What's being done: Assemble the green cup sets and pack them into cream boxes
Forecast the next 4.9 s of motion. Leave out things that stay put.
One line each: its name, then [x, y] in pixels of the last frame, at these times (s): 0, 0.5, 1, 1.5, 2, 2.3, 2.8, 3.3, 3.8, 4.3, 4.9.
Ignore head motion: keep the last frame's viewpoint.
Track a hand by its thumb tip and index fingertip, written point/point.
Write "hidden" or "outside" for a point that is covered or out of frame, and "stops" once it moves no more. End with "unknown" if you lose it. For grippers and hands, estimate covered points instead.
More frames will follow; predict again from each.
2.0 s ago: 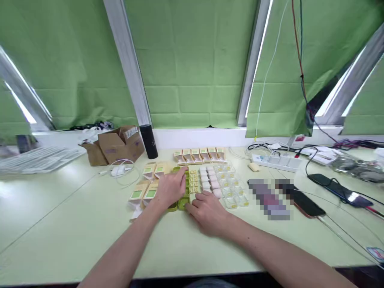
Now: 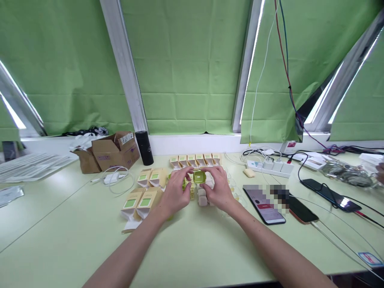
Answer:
green square cup: [199, 177] [199, 176] [197, 178] [196, 176] [197, 177] [199, 179] [200, 177] [198, 181] [189, 174] [185, 173] [185, 173]
left hand: [189, 182]/[194, 169] [193, 182]/[194, 171] [191, 184]/[193, 172] [192, 182]/[191, 171] [194, 179]/[195, 184] [195, 179]/[196, 193] [194, 184]/[192, 171] [192, 185]/[200, 172] [192, 180]/[188, 168] [189, 180]/[181, 168] [191, 180]/[181, 169]
right hand: [204, 183]/[201, 171] [204, 181]/[203, 168] [203, 183]/[202, 172] [203, 185]/[202, 172] [201, 185]/[200, 172] [200, 185]/[201, 173] [201, 184]/[201, 172] [199, 187]/[198, 175] [209, 181]/[205, 176] [207, 199]/[204, 195] [204, 206]/[201, 196]

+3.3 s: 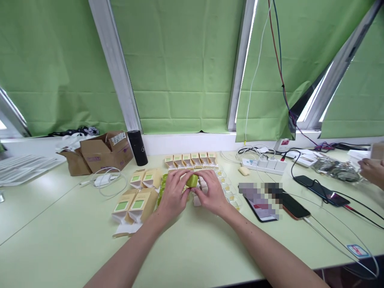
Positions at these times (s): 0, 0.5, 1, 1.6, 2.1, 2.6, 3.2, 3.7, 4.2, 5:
green square cup: [193, 181] [184, 174] [179, 173] [180, 173] [179, 173] [179, 173] [182, 175] [186, 177] [187, 177] [190, 180]
small yellow clip insert: hidden hidden hidden hidden hidden hidden [197, 175] [205, 175] [204, 172] [197, 178]
left hand: [187, 186]/[195, 172] [187, 181]/[182, 168] [184, 180]/[175, 168] [185, 181]/[175, 169] [184, 180]/[175, 169] [185, 180]/[175, 169] [186, 182]/[179, 170] [189, 184]/[184, 172] [190, 184]/[185, 173] [192, 187]/[189, 174]
right hand: [194, 187]/[193, 175] [204, 180]/[200, 176] [202, 199]/[199, 195] [199, 206]/[196, 197] [189, 203]/[188, 205] [192, 202]/[190, 206] [197, 179]/[198, 174] [206, 169]/[206, 176] [204, 173]/[206, 171] [199, 180]/[195, 178]

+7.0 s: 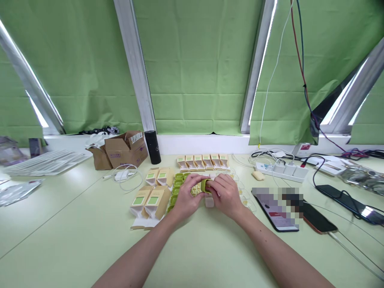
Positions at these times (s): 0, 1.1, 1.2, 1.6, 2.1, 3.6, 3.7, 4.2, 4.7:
left hand: [205, 192]/[209, 180] [201, 182]/[201, 178] [200, 182]/[200, 182] stops
right hand: [211, 184]/[207, 188] [213, 186]/[208, 171] [212, 186]/[207, 172] [210, 189]/[206, 175] [210, 188]/[206, 175] [211, 186]/[207, 173] [211, 186]/[207, 173] [210, 188]/[204, 182] [209, 188]/[203, 182]

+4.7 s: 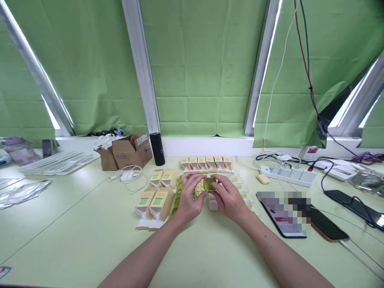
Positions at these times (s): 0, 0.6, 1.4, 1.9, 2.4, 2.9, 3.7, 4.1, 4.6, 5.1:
green square cup: [209, 184] [209, 184] [209, 183] [210, 182] [210, 179] [210, 182] [204, 180] [198, 177] stops
small yellow clip insert: hidden hidden hidden hidden hidden [212, 182] [201, 177] [195, 175] stops
left hand: [208, 190]/[208, 178] [207, 189]/[208, 178] [208, 189]/[207, 178] [208, 188]/[207, 177] [205, 184]/[205, 177] [208, 190]/[207, 174] [207, 186]/[203, 174] [204, 183]/[198, 171] [203, 183]/[195, 170] [203, 185]/[193, 173]
right hand: [214, 191]/[207, 184] [214, 190]/[208, 184] [214, 190]/[206, 186] [214, 190]/[207, 183] [216, 185]/[212, 178] [214, 180]/[211, 182] [219, 184]/[217, 186] [214, 196]/[217, 196] [214, 209]/[213, 198] [215, 208]/[213, 201]

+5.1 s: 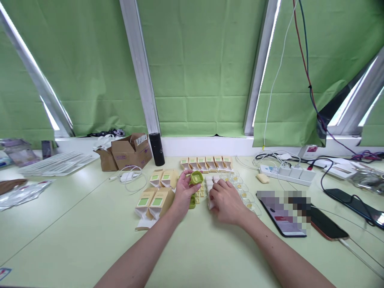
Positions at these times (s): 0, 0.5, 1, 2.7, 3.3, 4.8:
green square cup: [196, 178] [198, 179] [201, 180] hidden [205, 185] [204, 179]
white rounded cube: [212, 205] [218, 179] [216, 179] [212, 182] [212, 185] [209, 181]
right hand: [215, 208]/[213, 201] [222, 177]/[220, 178] [219, 178]/[218, 177] [213, 183]/[211, 179] [212, 183]/[210, 185] [210, 187]/[211, 176]

